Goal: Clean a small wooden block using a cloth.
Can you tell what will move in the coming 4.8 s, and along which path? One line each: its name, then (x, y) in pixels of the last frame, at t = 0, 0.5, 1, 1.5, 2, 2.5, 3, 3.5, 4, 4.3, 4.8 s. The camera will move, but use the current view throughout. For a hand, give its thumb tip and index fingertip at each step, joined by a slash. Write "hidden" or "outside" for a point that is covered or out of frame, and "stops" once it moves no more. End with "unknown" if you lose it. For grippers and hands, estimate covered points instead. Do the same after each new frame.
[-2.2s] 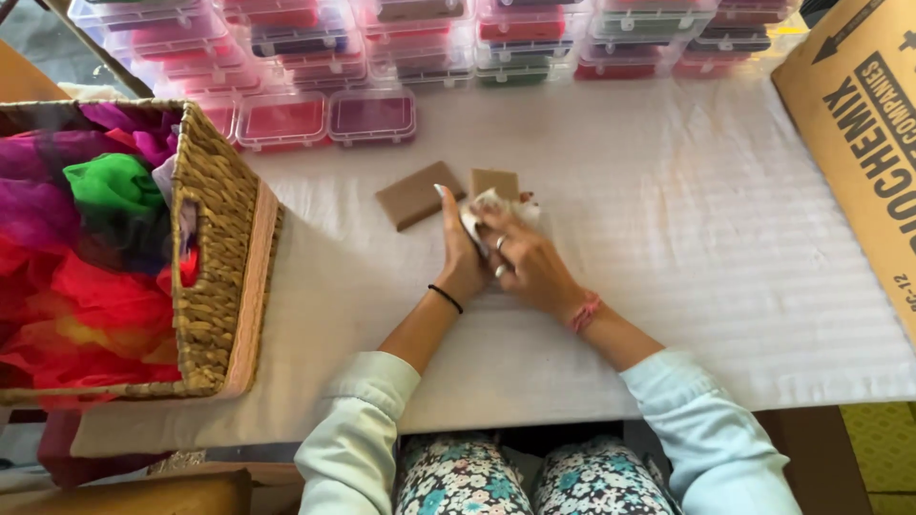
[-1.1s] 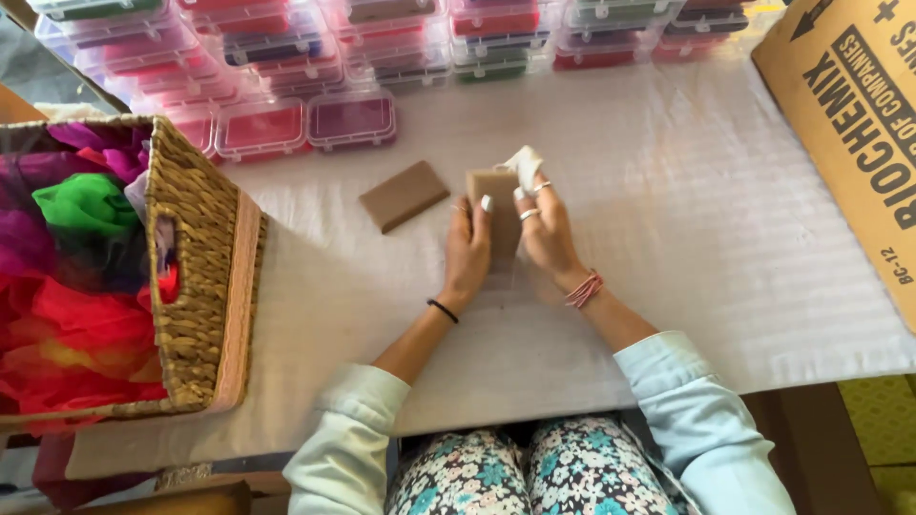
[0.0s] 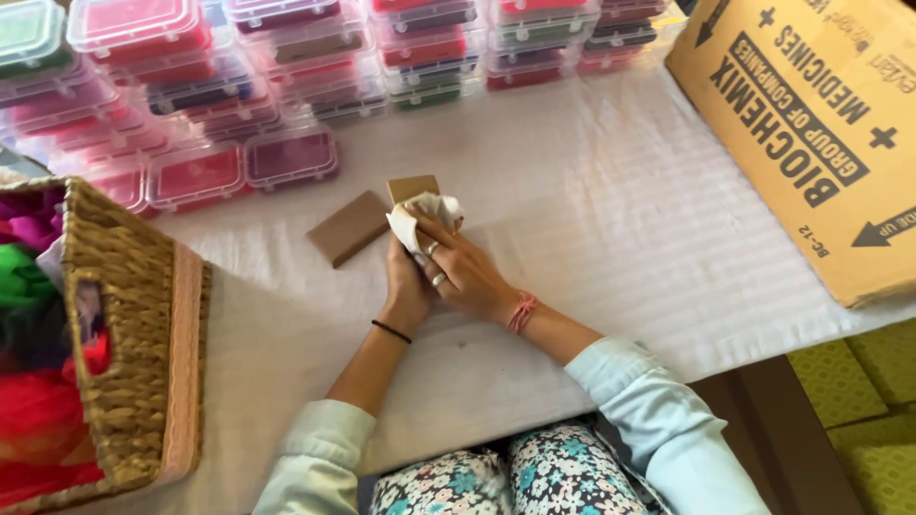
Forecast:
brown wooden block: (417, 209) (425, 224) (421, 217) (414, 213) (428, 213) (483, 249) (450, 232) (433, 215) (439, 251) (475, 262) (458, 233)
white cloth: (424, 219) (442, 200) (443, 220) (429, 240) (436, 216) (486, 200) (476, 232) (445, 204) (433, 192) (456, 205) (507, 194)
left hand: (394, 217)/(432, 210) (406, 224)/(445, 215) (384, 218)/(434, 207) (385, 213)/(436, 204) (393, 219)/(440, 212) (473, 242)/(479, 237) (433, 225)/(438, 226) (419, 225)/(432, 202) (402, 233)/(450, 217) (464, 235)/(478, 254) (439, 225)/(467, 227)
right hand: (426, 260)/(408, 222) (447, 244)/(434, 211) (463, 250)/(441, 236) (442, 282)/(415, 265) (435, 265)/(409, 227) (490, 185)/(488, 195) (470, 206)/(468, 225) (449, 251)/(442, 209) (438, 250)/(431, 209) (462, 208)/(468, 202) (533, 174)/(524, 195)

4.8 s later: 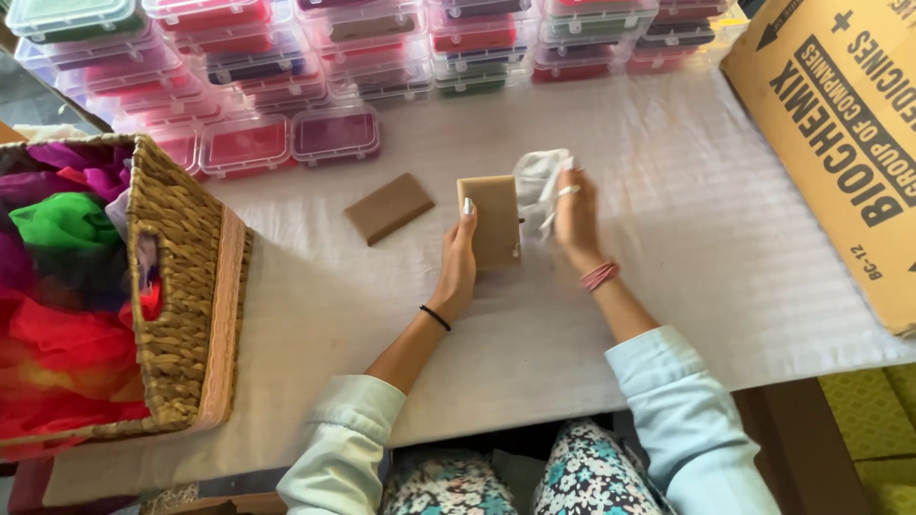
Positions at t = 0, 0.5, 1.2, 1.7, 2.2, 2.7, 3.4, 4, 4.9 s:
brown wooden block: (490, 220) (450, 199) (492, 202) (465, 180) (473, 204) (511, 186) (527, 174) stops
brown wooden block: (389, 209) (389, 209) (389, 209) (389, 209) (389, 209) (389, 209) (389, 209) (408, 202) (459, 196)
white cloth: (540, 186) (491, 207) (583, 157) (464, 211) (502, 169) (590, 160) (556, 182) (556, 181) (477, 201)
left hand: (471, 211)/(498, 216) (426, 203)/(439, 194) (478, 211)/(484, 206) (433, 206)/(455, 201) (455, 205)/(469, 196) (494, 214)/(496, 189) (528, 213)/(519, 158) (425, 229)/(400, 175) (430, 192)/(466, 186)
right hand: (568, 168)/(557, 189) (494, 209)/(484, 205) (597, 154)/(595, 153) (480, 241)/(454, 235) (525, 212)/(507, 180) (608, 179)/(598, 144) (577, 189)/(565, 172) (576, 193)/(564, 178) (489, 246)/(465, 207)

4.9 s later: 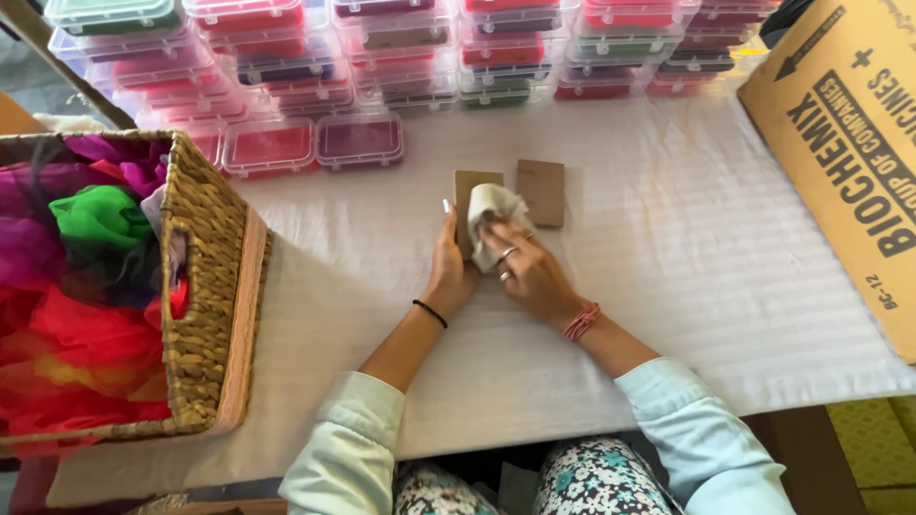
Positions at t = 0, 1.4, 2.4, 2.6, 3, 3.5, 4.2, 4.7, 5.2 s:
brown wooden block: (477, 212) (461, 214) (453, 197) (478, 214) (469, 218) (494, 227) (450, 207) (463, 213) (467, 213)
white cloth: (495, 217) (491, 200) (465, 215) (507, 182) (501, 186) (536, 209) (460, 220) (478, 227) (479, 219)
left hand: (448, 206)/(483, 202) (429, 210)/(460, 206) (403, 206)/(466, 198) (440, 210)/(477, 205) (433, 211)/(467, 201) (470, 214)/(478, 213) (433, 208)/(467, 207) (440, 207)/(485, 207) (429, 204)/(494, 195)
right hand: (504, 262)/(484, 223) (498, 252)/(480, 221) (467, 269)/(449, 232) (491, 234)/(485, 183) (483, 238)/(478, 195) (541, 206)/(524, 194) (491, 255)/(470, 230) (466, 270)/(445, 233) (458, 271)/(447, 228)

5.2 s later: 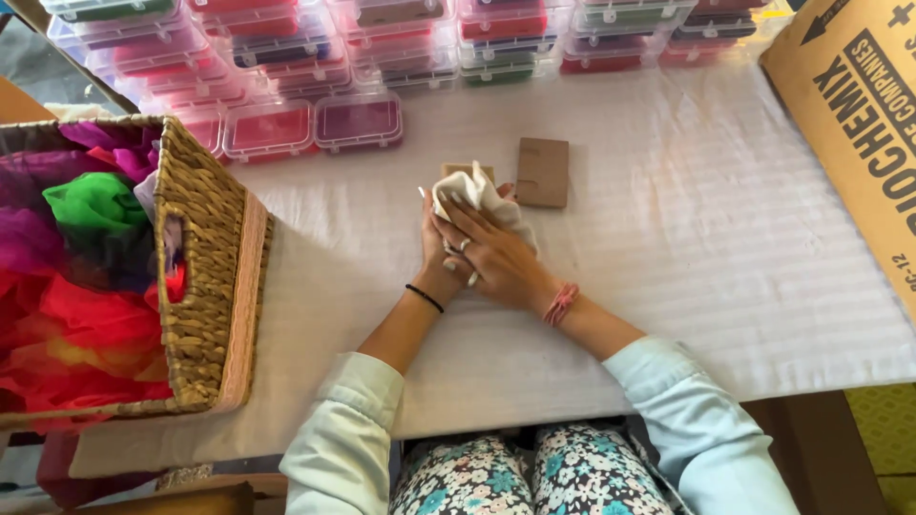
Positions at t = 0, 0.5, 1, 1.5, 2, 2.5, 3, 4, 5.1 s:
brown wooden block: (465, 193) (482, 222) (475, 203) (472, 230) (470, 210) (462, 206) (463, 209) (484, 212) (480, 234)
white cloth: (477, 199) (500, 171) (481, 203) (484, 179) (479, 180) (512, 212) (485, 170) (523, 193) (492, 173)
left hand: (425, 185)/(493, 174) (434, 192)/(495, 199) (424, 189)/(479, 183) (425, 188)/(488, 190) (430, 184)/(490, 194) (422, 181)/(478, 176) (423, 182)/(480, 196) (466, 198)/(491, 204) (458, 207)/(489, 207)
right hand: (456, 254)/(443, 210) (478, 232)/(464, 209) (464, 250)/(445, 206) (469, 245)/(451, 194) (484, 228)/(461, 177) (528, 219)/(507, 216) (460, 240)/(462, 183) (497, 213)/(516, 158) (476, 232)/(465, 183)

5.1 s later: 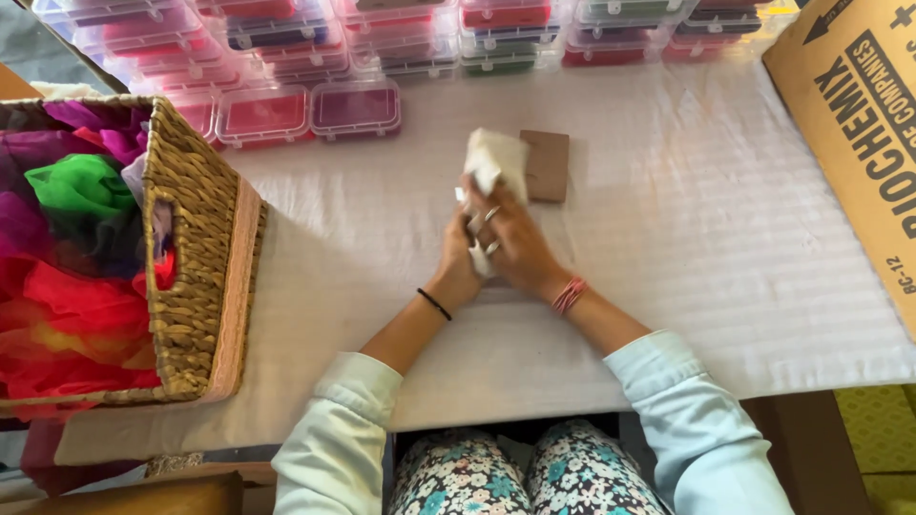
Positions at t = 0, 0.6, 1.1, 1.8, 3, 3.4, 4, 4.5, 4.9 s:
brown wooden block: (479, 229) (491, 228) (487, 231) (468, 200) (487, 232) (462, 213) (493, 217) (472, 201) (490, 232)
white cloth: (495, 167) (525, 153) (505, 167) (507, 165) (516, 165) (483, 179) (514, 195) (486, 205) (505, 178)
left hand: (458, 201)/(489, 202) (474, 201)/(501, 197) (461, 207)/(489, 204) (449, 185)/(487, 181) (465, 211)/(487, 203) (430, 187)/(475, 187) (473, 192)/(481, 200) (454, 194)/(436, 168) (478, 196)/(501, 186)
right hand: (477, 227)/(467, 177) (486, 211)/(489, 155) (479, 215)/(475, 162) (464, 235)/(470, 175) (474, 232)/(479, 170) (463, 245)/(456, 196) (523, 189)/(525, 159) (493, 215)/(488, 185) (500, 212)/(488, 171)

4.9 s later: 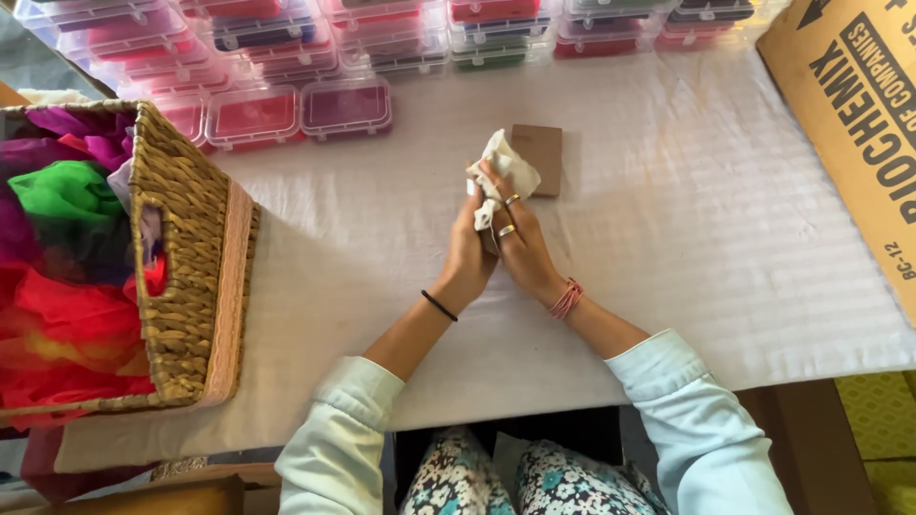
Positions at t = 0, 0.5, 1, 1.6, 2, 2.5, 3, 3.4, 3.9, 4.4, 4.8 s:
brown wooden block: (540, 159) (540, 159) (540, 159) (540, 159) (540, 159) (530, 158) (529, 195) (518, 178) stops
brown wooden block: (488, 226) (493, 212) (497, 201) (476, 184) (462, 183) (463, 175) (474, 177) (486, 180) (465, 171) (484, 175) (521, 171)
white cloth: (501, 172) (513, 157) (533, 202) (495, 244) (656, 142) (596, 121) (536, 156) (541, 155) (588, 139) stops
left hand: (474, 190)/(498, 179) (479, 201)/(509, 193) (472, 186)/(492, 185) (445, 183)/(455, 190) (449, 177)/(448, 186) (453, 177)/(452, 172) (466, 190)/(462, 170) (476, 198)/(476, 177) (458, 185)/(456, 168) (472, 196)/(472, 176) (471, 196)/(475, 170)
right hand: (497, 205)/(484, 165) (498, 191)/(495, 144) (539, 165)/(524, 151) (505, 188)/(491, 191) (641, 141)/(664, 112) (521, 198)/(531, 161) (513, 197)/(523, 182) (533, 174)/(534, 168) (685, 134)/(722, 131) (480, 235)/(499, 160) (515, 203)/(532, 156)

